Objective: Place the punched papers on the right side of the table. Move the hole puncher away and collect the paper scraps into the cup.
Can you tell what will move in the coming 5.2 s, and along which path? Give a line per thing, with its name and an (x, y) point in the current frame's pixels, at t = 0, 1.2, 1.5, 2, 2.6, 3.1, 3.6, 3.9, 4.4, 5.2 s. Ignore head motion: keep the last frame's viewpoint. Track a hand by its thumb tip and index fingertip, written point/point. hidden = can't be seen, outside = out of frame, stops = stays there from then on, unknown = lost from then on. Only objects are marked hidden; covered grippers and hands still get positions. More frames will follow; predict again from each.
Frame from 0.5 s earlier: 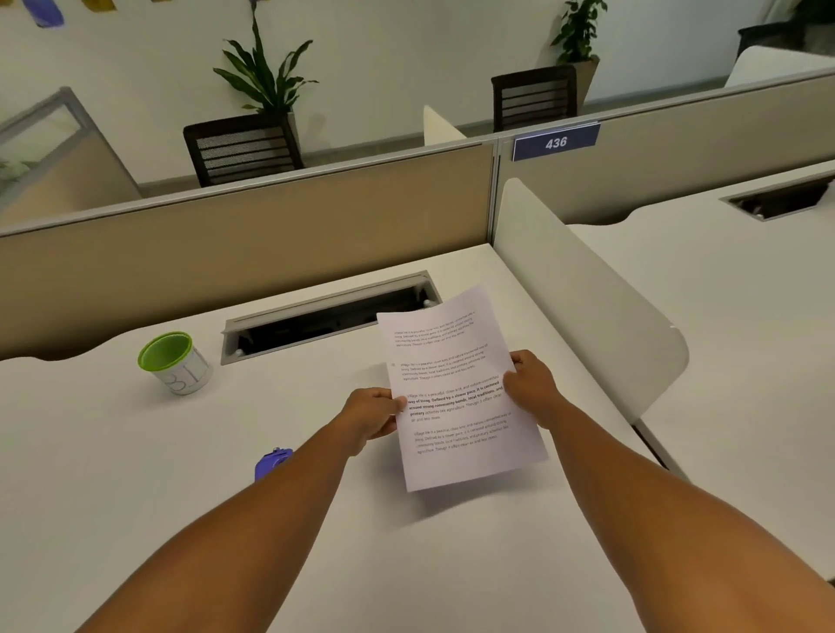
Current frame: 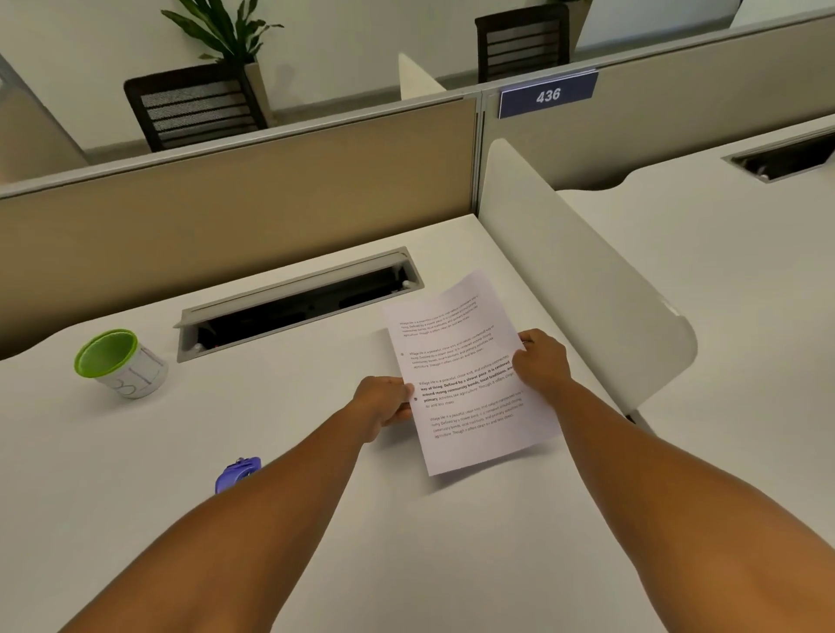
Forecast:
printed punched paper sheets: (470, 373) (486, 353) (482, 354) (497, 336) stops
purple hole puncher: (239, 476) (239, 476) (239, 476) (239, 476) (239, 476) (239, 476) (245, 493) (246, 493) (214, 492) (89, 537)
left hand: (410, 390)/(416, 392) (433, 361)/(425, 360) (419, 367)/(416, 362) (370, 392)/(370, 383) (275, 441)/(279, 421) (220, 492)/(214, 464) (213, 493)/(220, 497) (213, 492)/(223, 507) (176, 496)/(182, 502) (52, 549)/(60, 559)
right hand: (526, 355)/(516, 340) (532, 332)/(537, 318) (512, 343)/(515, 328) (448, 373)/(459, 353) (353, 430)/(369, 395) (308, 477)/(324, 438) (297, 493)/(309, 454) stops

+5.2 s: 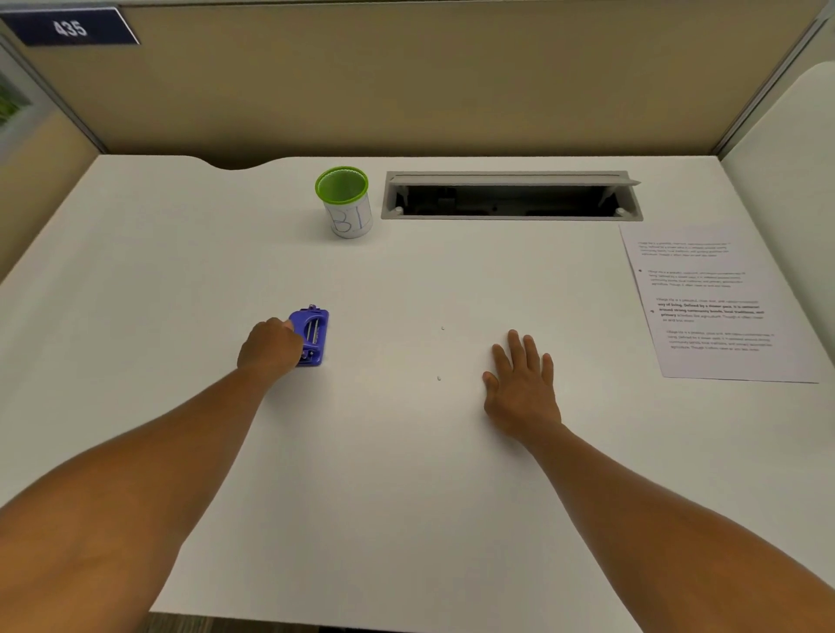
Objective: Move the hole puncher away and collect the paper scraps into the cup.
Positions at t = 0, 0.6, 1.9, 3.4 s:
left hand: (284, 334)/(286, 345) (364, 334)/(359, 329) (432, 370)/(433, 375) (337, 178)/(335, 182)
right hand: (491, 372)/(498, 344) (471, 362)/(477, 350) (449, 325)/(449, 320) (358, 182)/(357, 188)

